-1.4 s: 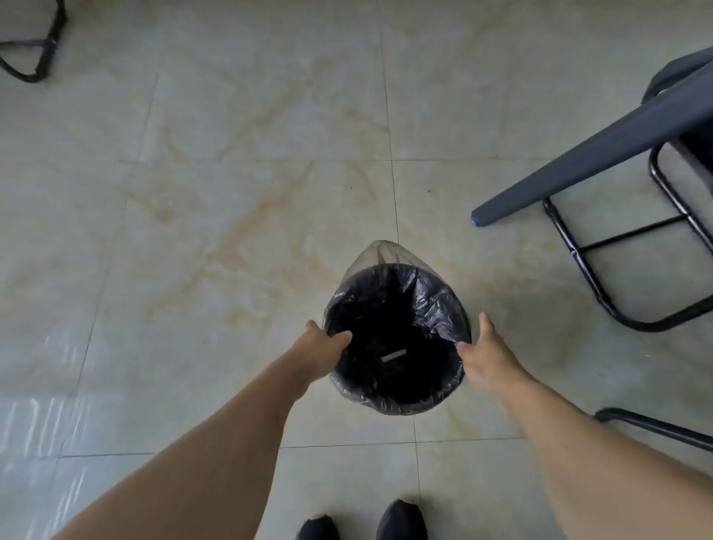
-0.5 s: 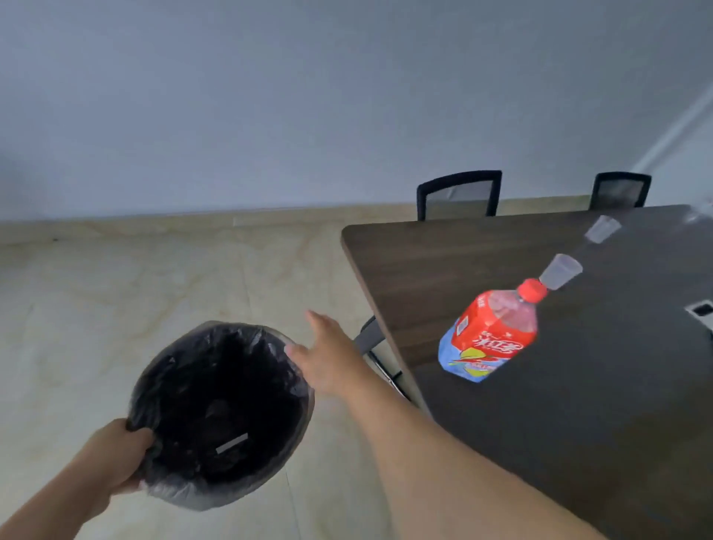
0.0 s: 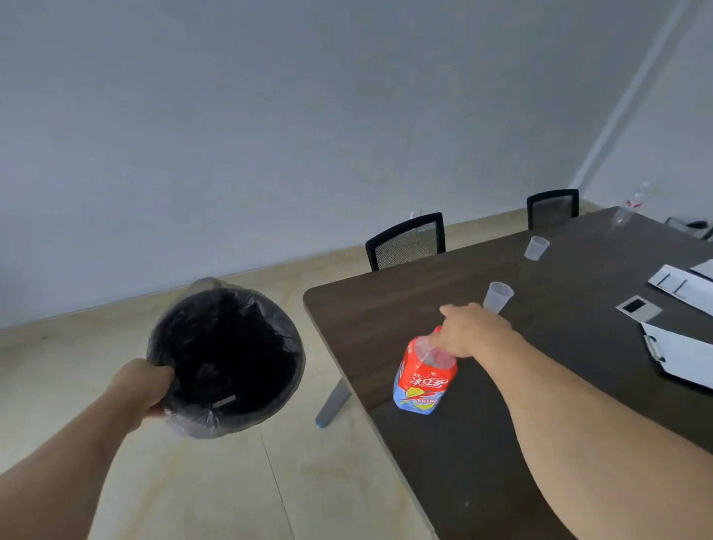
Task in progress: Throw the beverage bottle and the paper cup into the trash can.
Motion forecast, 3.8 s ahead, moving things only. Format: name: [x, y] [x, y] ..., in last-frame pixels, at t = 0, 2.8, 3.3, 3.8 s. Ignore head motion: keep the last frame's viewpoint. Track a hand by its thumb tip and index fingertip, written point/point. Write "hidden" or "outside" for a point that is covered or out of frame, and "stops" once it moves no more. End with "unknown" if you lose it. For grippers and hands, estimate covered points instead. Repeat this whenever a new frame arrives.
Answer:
trash can with black liner: [226, 360] hidden hidden [478, 215]
large red-label beverage bottle: [426, 373] hidden hidden [464, 226]
translucent disposable cup: [497, 297] [499, 308] [555, 227] [546, 238]
translucent disposable cup: [536, 248] [536, 248] [536, 248] [536, 234]
right hand: [427, 338]/[447, 309] [495, 284]/[511, 295] [548, 217]/[572, 218] [537, 224]/[558, 229]

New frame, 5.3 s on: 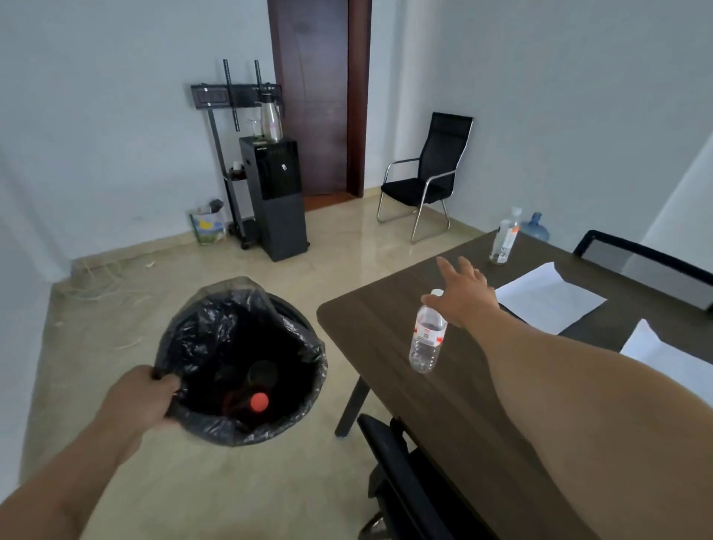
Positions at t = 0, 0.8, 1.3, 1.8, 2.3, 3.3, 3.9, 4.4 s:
trash can with black liner: [242, 365] [278, 241] [340, 211] [381, 197] [421, 197] [481, 175] [473, 193] [461, 241]
large red-label beverage bottle: [250, 403] [273, 260] [334, 232] [379, 211] [414, 209] [475, 183] [463, 199] [452, 246]
clear water bottle with red and white label: [428, 333] [287, 198] [319, 212] [366, 211] [408, 207] [471, 190] [460, 208] [445, 253]
small clear bottle with white label: [505, 236] [505, 236] [505, 236] [505, 236] [505, 236] [485, 162] [474, 204] [460, 253]
left hand: [177, 385]/[180, 391] [249, 236]/[242, 240] [311, 206]/[308, 214] [357, 192]/[357, 200] [404, 189]/[401, 195] [467, 169]/[466, 174] [457, 185]/[457, 187] [446, 233]/[446, 235]
right hand: [425, 298]/[442, 256] [298, 165]/[301, 171] [318, 198]/[326, 200] [376, 186]/[381, 195] [467, 187]/[487, 176] [480, 147]/[491, 144] [490, 197]/[505, 202] [474, 249]/[482, 250]

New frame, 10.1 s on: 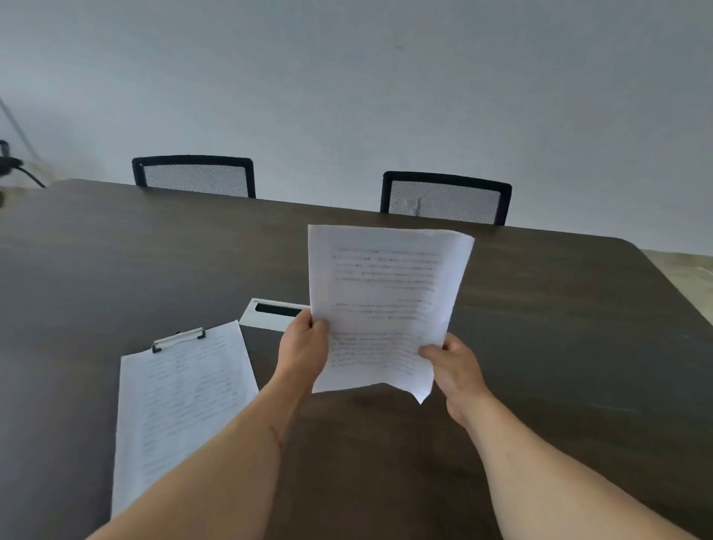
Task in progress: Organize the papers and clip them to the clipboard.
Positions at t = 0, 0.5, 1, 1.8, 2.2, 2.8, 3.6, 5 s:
sheet of paper with printed text: [382, 311] [194, 409] [187, 421] [178, 403] [181, 400] [180, 403] [158, 406] outside
sheet of paper with bold black lines: [385, 314] [212, 414] hidden hidden hidden hidden hidden hidden
black clipboard with paper: [178, 412] [178, 412] [178, 412] [197, 409] [198, 405] [183, 406] [156, 408] outside
left hand: [316, 328]/[329, 331] [121, 417]/[138, 413] [99, 427]/[106, 433] [98, 421]/[100, 422] [100, 415]/[103, 415] [103, 405]/[105, 405] [58, 413]/[66, 412] outside
right hand: [421, 350]/[416, 338] [255, 386]/[246, 393] [245, 396]/[254, 400] [175, 334]/[182, 334] [171, 330]/[180, 332] [175, 330]/[182, 336] [186, 380]/[211, 391] outside

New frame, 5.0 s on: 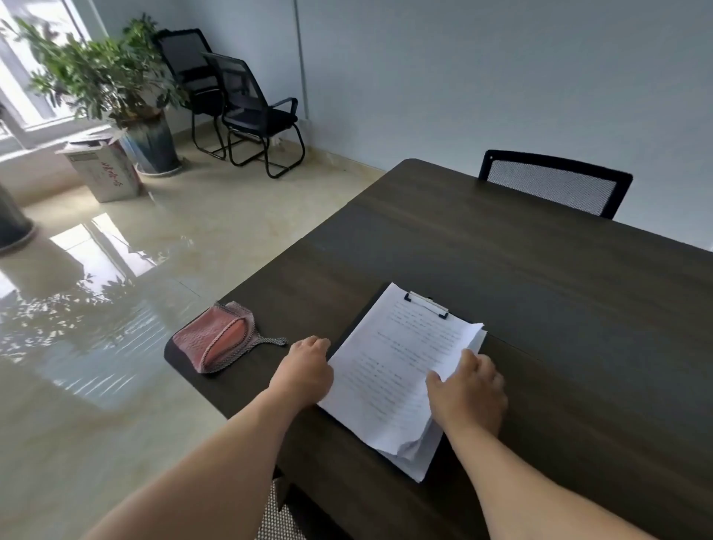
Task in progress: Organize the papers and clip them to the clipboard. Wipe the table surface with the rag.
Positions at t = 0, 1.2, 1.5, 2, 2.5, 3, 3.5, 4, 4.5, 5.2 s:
pink rag with gray trim: [215, 336] [288, 315] [339, 254] [379, 252] [340, 246] [379, 208] [445, 195] [451, 198] [494, 202] [700, 279]
left hand: [318, 362]/[326, 347] [224, 309]/[252, 300] [264, 258]/[287, 258] [334, 227]/[354, 225] [365, 194]/[382, 200] [408, 162]/[418, 186] [448, 178]/[472, 191] [494, 189]/[514, 208] [612, 214]/[628, 234] outside
right hand: [434, 371]/[466, 357] [222, 297]/[276, 304] [302, 246]/[325, 246] [350, 238]/[371, 240] [334, 220]/[351, 244] [371, 181]/[374, 195] [448, 177]/[458, 189] [464, 182]/[465, 193] [514, 189]/[513, 202] outside

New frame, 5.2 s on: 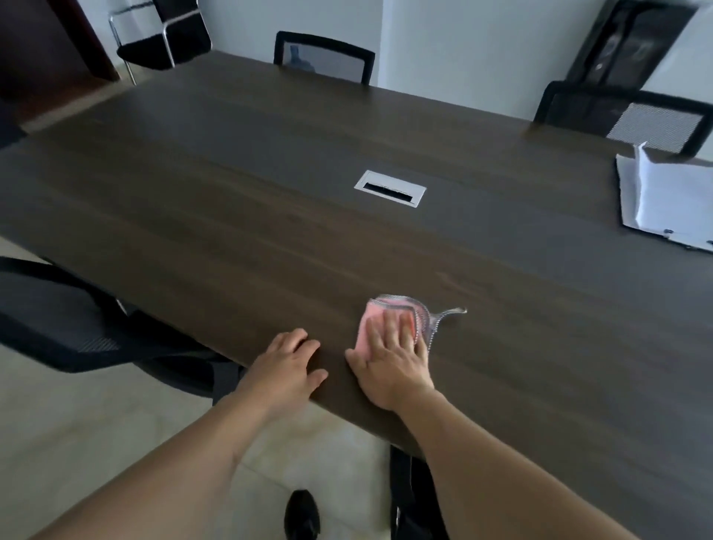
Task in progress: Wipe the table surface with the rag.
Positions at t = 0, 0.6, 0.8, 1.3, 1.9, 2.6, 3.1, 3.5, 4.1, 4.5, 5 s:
pink rag with gray trim: [393, 330] [300, 276] [257, 290] [243, 281] [113, 231] [3, 189] [61, 156] [15, 131] [130, 84] [170, 74] [159, 75]
left hand: [326, 364]/[316, 338] [219, 293]/[219, 265] [197, 279]/[202, 249] [108, 256]/[133, 232] [32, 217]/[50, 199] outside/[10, 165] [16, 152]/[49, 140] [36, 130]/[70, 126] [139, 85]/[161, 84] [177, 66]/[198, 66] [178, 62]/[200, 67]
right hand: [352, 346]/[373, 311] [268, 285]/[285, 260] [214, 313]/[238, 294] [211, 276]/[251, 267] [75, 241]/[110, 220] outside/[13, 182] [39, 148]/[78, 150] outside/[43, 133] [120, 72]/[147, 82] [160, 72]/[177, 70] [162, 70]/[177, 76]

